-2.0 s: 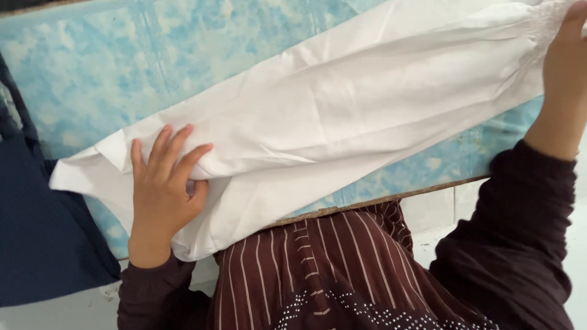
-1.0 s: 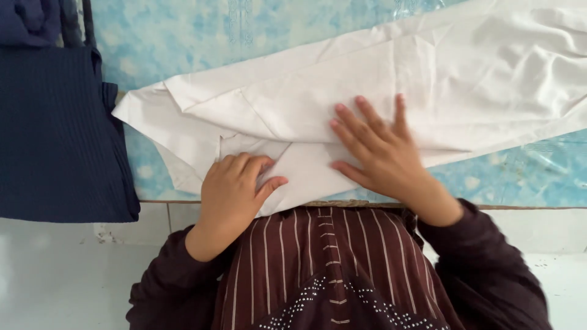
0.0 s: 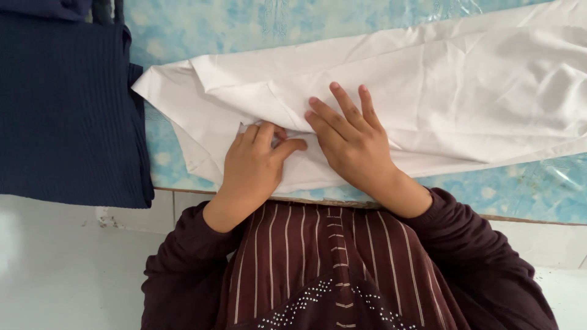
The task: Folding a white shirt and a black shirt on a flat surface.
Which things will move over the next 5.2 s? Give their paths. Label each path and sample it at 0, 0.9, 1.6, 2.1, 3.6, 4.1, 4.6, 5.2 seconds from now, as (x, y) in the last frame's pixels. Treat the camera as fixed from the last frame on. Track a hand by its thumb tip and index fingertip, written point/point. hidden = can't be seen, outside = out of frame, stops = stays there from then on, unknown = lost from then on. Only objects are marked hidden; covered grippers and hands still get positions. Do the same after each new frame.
white shirt: (385, 105) (426, 106) (581, 96) (443, 91) (441, 67) (445, 70) (443, 78) (427, 113)
left hand: (282, 152)/(301, 144) (253, 142)/(210, 102) (557, 17)/outside (353, 177)/(336, 170) unknown
right hand: (321, 129)/(310, 112) (301, 154)/(278, 133) outside/(583, 92) (489, 99)/(473, 88) outside (478, 156)/(509, 135) (459, 188)/(473, 155) (512, 249)/(488, 204)

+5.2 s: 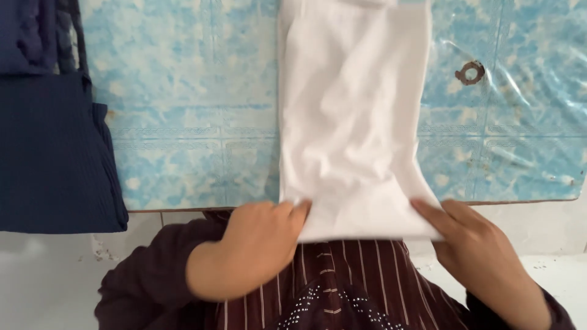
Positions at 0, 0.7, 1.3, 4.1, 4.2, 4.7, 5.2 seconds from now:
white shirt: (353, 119) (334, 100) (328, 93) outside hidden outside outside
left hand: (281, 227)/(303, 197) (265, 79)/(272, 74) (352, 112)/(344, 68) unknown
right hand: (443, 240)/(417, 199) (400, 60)/(391, 65) (332, 108)/(331, 70) outside outside outside outside

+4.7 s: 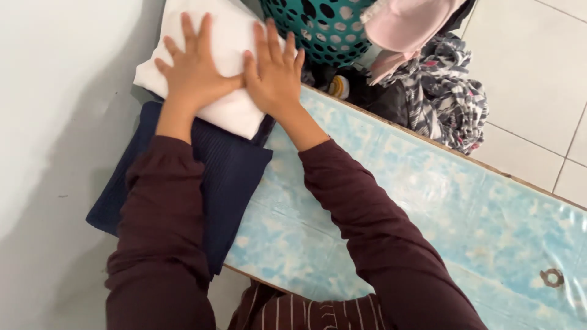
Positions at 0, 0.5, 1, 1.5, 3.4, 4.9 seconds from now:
white shirt: (216, 62) (187, 71) stops
pink bra: (408, 23) (408, 23) (456, 61) (579, 138) outside hidden
black and navy bra: hidden hidden hidden hidden outside (508, 151)
left hand: (249, 70)/(207, 15) (244, 58)/(192, 17) (392, 85)/(387, 51) (391, 69)/(395, 44) (521, 146)/(531, 124) (382, 68)/(384, 54)
right hand: (247, 56)/(257, 24) (333, 34)/(381, 13) (468, 28)/(484, 18) outside outside outside

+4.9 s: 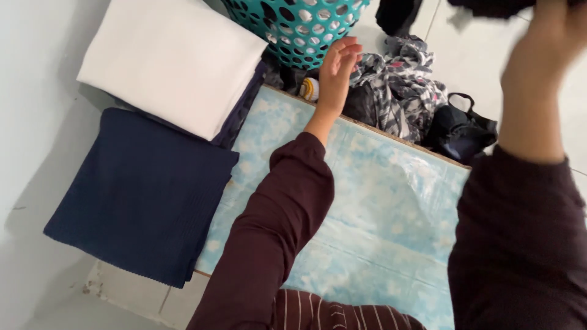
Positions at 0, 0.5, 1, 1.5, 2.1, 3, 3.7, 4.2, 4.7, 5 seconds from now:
black shirt: (468, 9) (388, 147) (436, 196) (444, 199) (411, 203) (423, 205) (431, 233) (451, 190) (441, 170) (396, 149)
left hand: (352, 54)/(353, 40) (366, 55)/(373, 44) (401, 81)/(403, 85) (445, 172)/(447, 175) outside/(421, 318) (364, 120)/(377, 116) (451, 261)/(452, 260) (389, 229)/(407, 196) (330, 104)/(330, 103) (237, 31)/(237, 34)
right hand: (528, 21)/outside (423, 213)/(433, 206) (493, 294)/(494, 276) (544, 283)/(540, 268) (494, 246)/(486, 243) (579, 323)/(576, 308) outside (494, 287)/(519, 252) (572, 256)/(562, 248) unknown

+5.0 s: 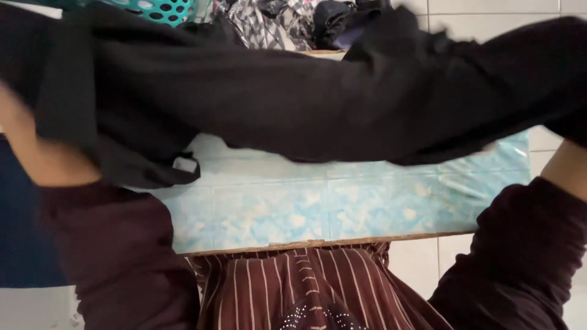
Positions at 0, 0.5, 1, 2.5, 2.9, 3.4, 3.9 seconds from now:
black shirt: (312, 96) (342, 108) (341, 108) (285, 123) (315, 144) (320, 148) (359, 135)
left hand: (50, 45)/(59, 46) (240, 104)/(212, 67) (166, 77)/(163, 74) (77, 107)/(77, 84) (338, 221)/(343, 165) (315, 146)/(322, 129) (378, 263)/(403, 267)

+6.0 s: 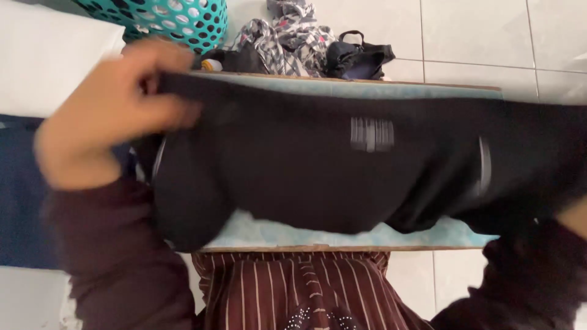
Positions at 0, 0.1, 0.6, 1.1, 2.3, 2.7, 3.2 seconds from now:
black shirt: (339, 156) (343, 124) (323, 139) (325, 145) (358, 171) (320, 126) (326, 140)
left hand: (187, 114)/(188, 79) (212, 61)/(204, 25) (211, 99)/(203, 92) (325, 183)/(322, 166) (349, 131)/(341, 134) (140, 46)/(137, 51) (321, 152)/(310, 123)
right hand: (535, 151)/(536, 124) (518, 115)/(518, 93) (463, 103)/(463, 100) (313, 199)/(317, 186) (380, 116)/(379, 100) (381, 130)/(377, 118) (358, 305)/(333, 295)

